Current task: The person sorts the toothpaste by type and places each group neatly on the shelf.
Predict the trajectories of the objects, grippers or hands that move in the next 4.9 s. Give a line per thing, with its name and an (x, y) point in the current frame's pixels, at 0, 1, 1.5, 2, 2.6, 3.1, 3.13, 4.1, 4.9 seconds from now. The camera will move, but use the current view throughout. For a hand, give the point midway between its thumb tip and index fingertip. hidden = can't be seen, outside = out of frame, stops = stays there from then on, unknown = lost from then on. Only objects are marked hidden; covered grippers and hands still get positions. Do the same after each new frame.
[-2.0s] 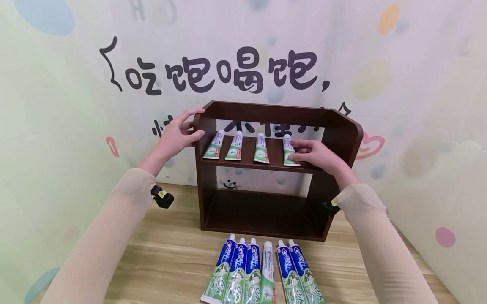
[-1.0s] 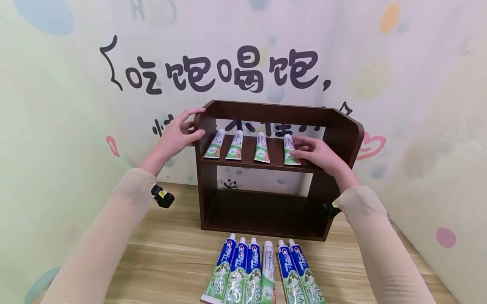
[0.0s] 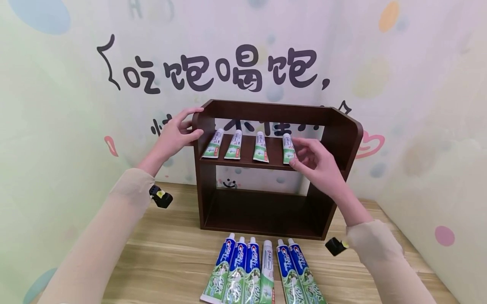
right hand: (290, 152) (272, 207) (268, 225) (265, 241) (264, 254) (263, 260) (264, 260) (263, 266) (260, 266)

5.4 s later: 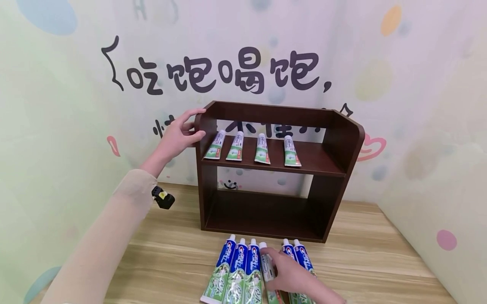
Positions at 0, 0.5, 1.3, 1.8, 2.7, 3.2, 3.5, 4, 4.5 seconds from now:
white and green toothpaste tube: (269, 274) (269, 275) (273, 269) (275, 259) (274, 254) (275, 252) (276, 250) (278, 246) (283, 240)
right hand: (262, 269) (259, 268) (264, 256) (267, 244) (268, 238) (270, 236) (272, 233) (274, 230) (281, 224)

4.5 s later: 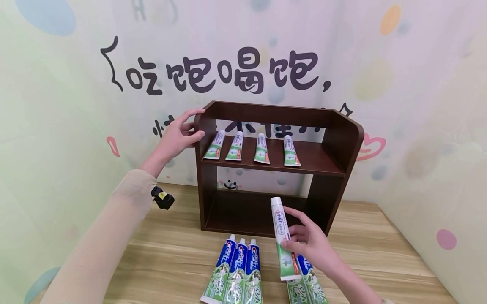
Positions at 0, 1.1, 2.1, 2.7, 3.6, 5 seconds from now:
white and green toothpaste tube: (283, 240) (305, 201) (314, 155) (315, 144) (314, 144) (311, 151)
right hand: (281, 224) (304, 186) (314, 147) (315, 140) (312, 143) (310, 153)

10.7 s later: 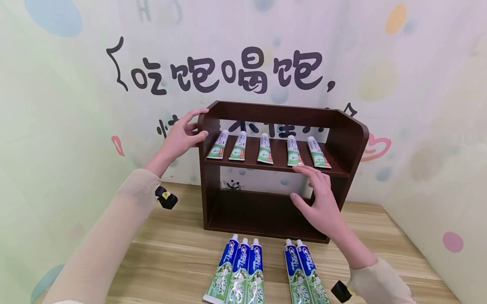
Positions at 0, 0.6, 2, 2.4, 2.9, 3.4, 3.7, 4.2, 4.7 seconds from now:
right hand: (292, 181) (293, 194) (297, 230) (303, 241) (306, 256) (306, 263) (304, 265) (301, 265) (301, 261)

